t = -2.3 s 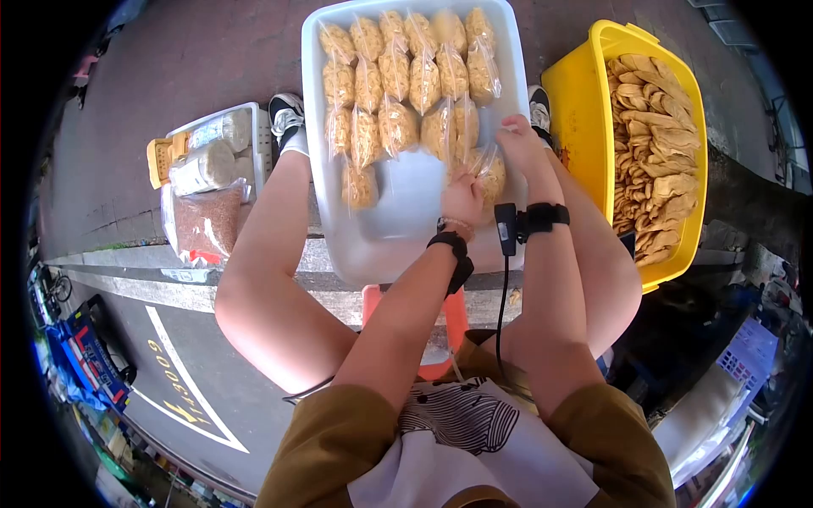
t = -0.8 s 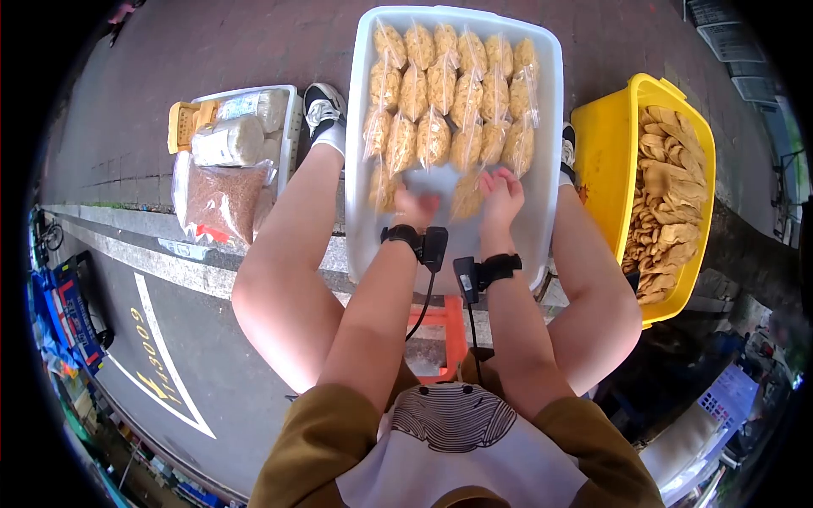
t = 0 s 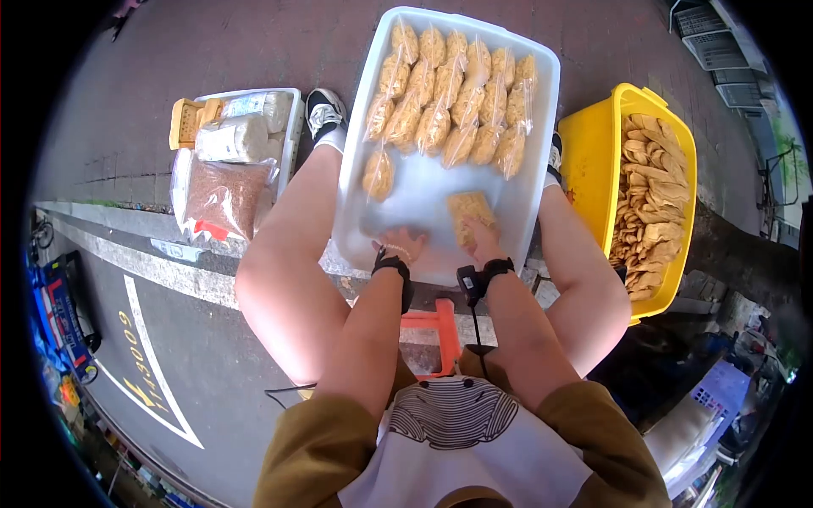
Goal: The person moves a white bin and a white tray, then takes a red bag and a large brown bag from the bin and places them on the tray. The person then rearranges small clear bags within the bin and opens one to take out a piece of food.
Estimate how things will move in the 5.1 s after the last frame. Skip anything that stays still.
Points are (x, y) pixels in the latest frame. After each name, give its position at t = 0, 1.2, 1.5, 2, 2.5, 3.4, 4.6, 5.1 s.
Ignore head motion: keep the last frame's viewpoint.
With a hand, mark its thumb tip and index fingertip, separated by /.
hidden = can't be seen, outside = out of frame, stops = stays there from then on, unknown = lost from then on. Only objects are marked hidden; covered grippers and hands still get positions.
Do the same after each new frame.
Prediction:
white plastic bin: (447, 150) (450, 157) (444, 178) stops
small clear bag of yellow snacks: (471, 217) (461, 79) (461, 79) (461, 79) (461, 79) hidden hidden hidden
small clear bag of yellow snacks: (377, 174) (419, 206) (447, 283) (415, 240) (386, 165) (379, 168) (396, 151) (407, 155)
left hand: (420, 235)/(401, 228) (404, 196)/(397, 198) (440, 260)/(436, 259) (411, 211)/(408, 212) (379, 161)/(380, 158) (370, 156)/(365, 154) (386, 145)/(377, 142) (393, 150)/(386, 147)
right hand: (464, 213)/(491, 215) (460, 247)/(458, 239) (502, 232)/(494, 214) (522, 238)/(511, 237) (453, 214)/(444, 202) (381, 242)/(378, 243) (450, 265)/(446, 248) (490, 229)/(492, 203)

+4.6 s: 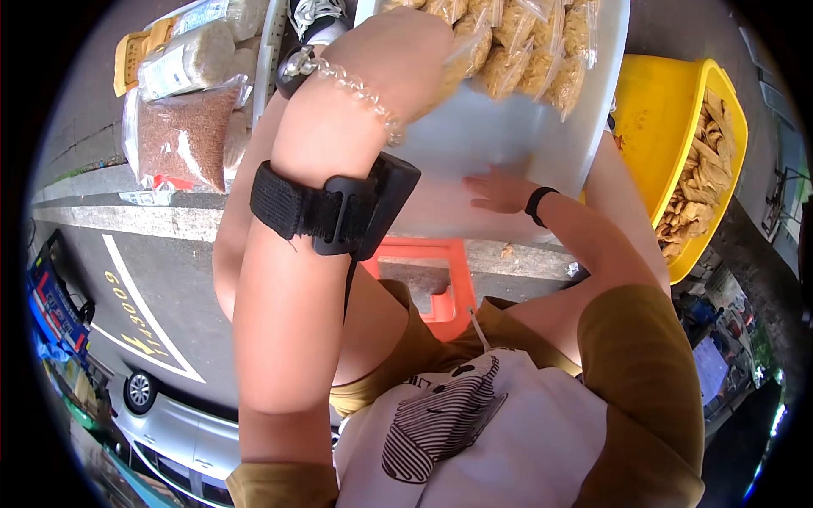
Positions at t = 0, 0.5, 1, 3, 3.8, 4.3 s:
small clear bag of yellow snacks: (451, 70) (464, 75) (466, 74) (452, 133) (463, 73) hidden
left hand: (430, 56)/(418, 50) (439, 65)/(429, 59) (439, 66)/(432, 62) (468, 101)/(449, 91) (464, 86)/(443, 81) (444, 96)/(437, 95)
right hand: (474, 200)/(468, 176) (523, 160)/(529, 130) (509, 192)/(514, 170) (505, 225)/(500, 218) (495, 193)/(491, 186) (503, 192)/(491, 188)

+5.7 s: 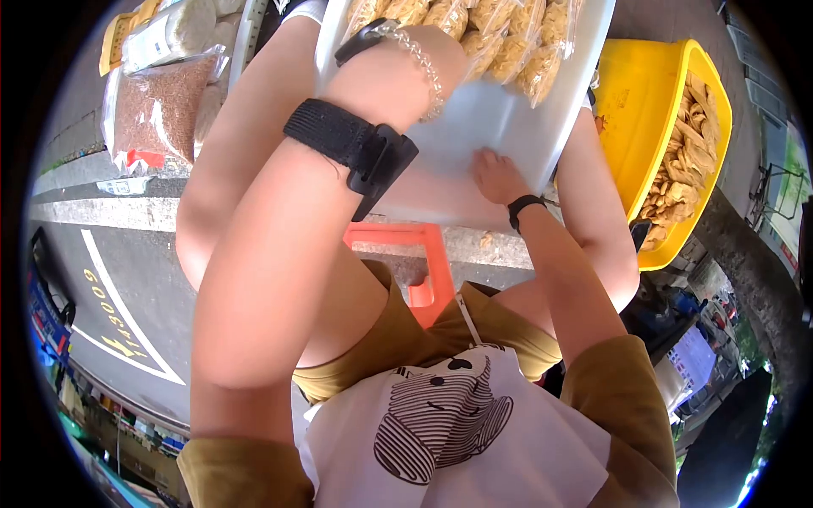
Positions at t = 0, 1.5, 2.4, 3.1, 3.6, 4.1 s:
small clear bag of yellow snacks: hidden (434, 91) (412, 48) hidden hidden hidden
left hand: (425, 74)/(422, 66) (441, 74)/(429, 67) (279, 51)/(279, 56) (317, 43)/(315, 53) (322, 35)/(318, 49) (388, 31)/(380, 37)
right hand: (475, 173)/(477, 154) (487, 237)/(493, 235) (444, 135)/(425, 127) (469, 164)/(453, 154) (457, 180)/(444, 169) (480, 165)/(467, 150)

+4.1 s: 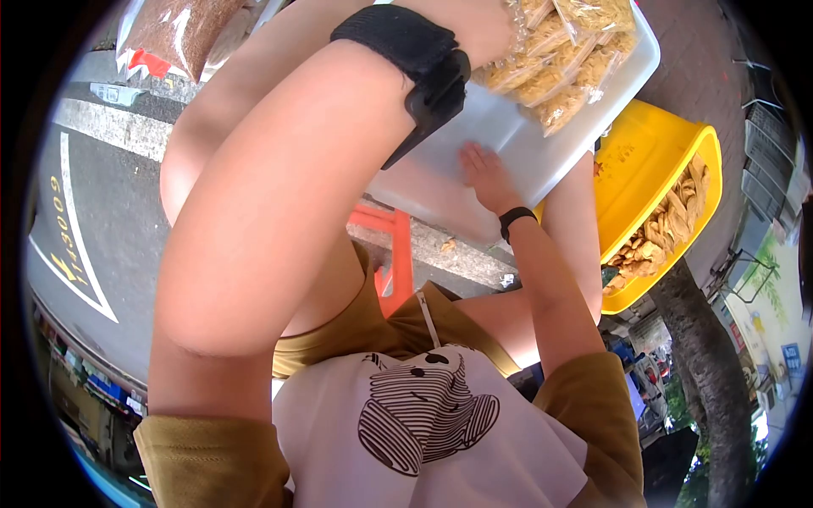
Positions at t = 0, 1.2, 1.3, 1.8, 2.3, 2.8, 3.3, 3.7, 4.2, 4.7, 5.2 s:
small clear bag of yellow snacks: hidden (396, 53) hidden hidden hidden hidden (502, 90) (408, 84) hidden hidden hidden
left hand: (458, 19)/(446, 22) (497, 52)/(495, 49) (501, 50)/(496, 48) (533, 37)/(532, 21) (487, 42)/(482, 36) (473, 55)/(469, 48) (586, 108)/(576, 109) (546, 105)/(533, 101) (502, 70)/(497, 69) (495, 67)/(491, 62) (533, 74)/(531, 62)
right hand: (474, 174)/(465, 156) (466, 183)/(470, 158) (466, 183)/(473, 159) (442, 181)/(461, 173) (463, 201)/(468, 202) (455, 231)/(461, 229) (420, 225)/(424, 220) (455, 191)/(453, 181) (462, 170)/(474, 150) (456, 179)/(461, 183) (460, 227)/(451, 225)

